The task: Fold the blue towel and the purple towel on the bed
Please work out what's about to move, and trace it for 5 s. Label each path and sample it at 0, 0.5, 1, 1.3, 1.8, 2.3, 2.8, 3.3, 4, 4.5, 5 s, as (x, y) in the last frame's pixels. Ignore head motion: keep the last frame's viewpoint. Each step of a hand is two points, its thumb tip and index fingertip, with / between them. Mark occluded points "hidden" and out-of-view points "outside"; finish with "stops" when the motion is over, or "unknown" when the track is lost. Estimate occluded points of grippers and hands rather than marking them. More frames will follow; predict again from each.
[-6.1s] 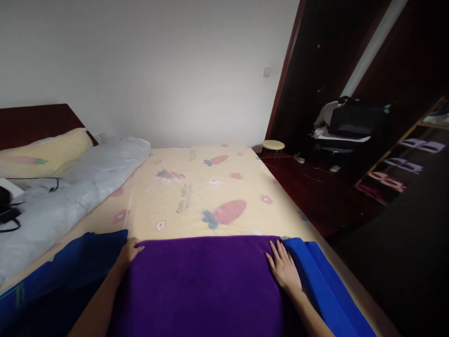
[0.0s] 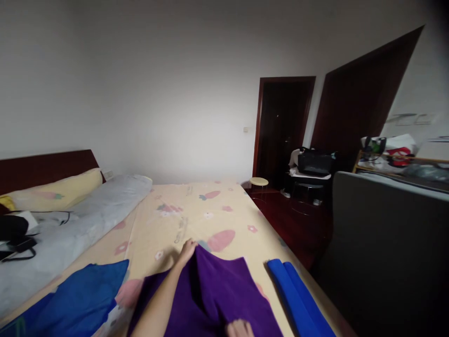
purple towel: (209, 296) (213, 264) (210, 271) (204, 270) (204, 269) (204, 265) (202, 266) (201, 289) (207, 295) (211, 333) (211, 333)
left hand: (199, 240)/(198, 244) (162, 223)/(159, 225) (148, 233)/(144, 234) (142, 230)/(137, 234) (142, 231)/(135, 232) (143, 242)/(142, 233) (137, 245)/(131, 241) (143, 250)/(137, 248) outside outside outside

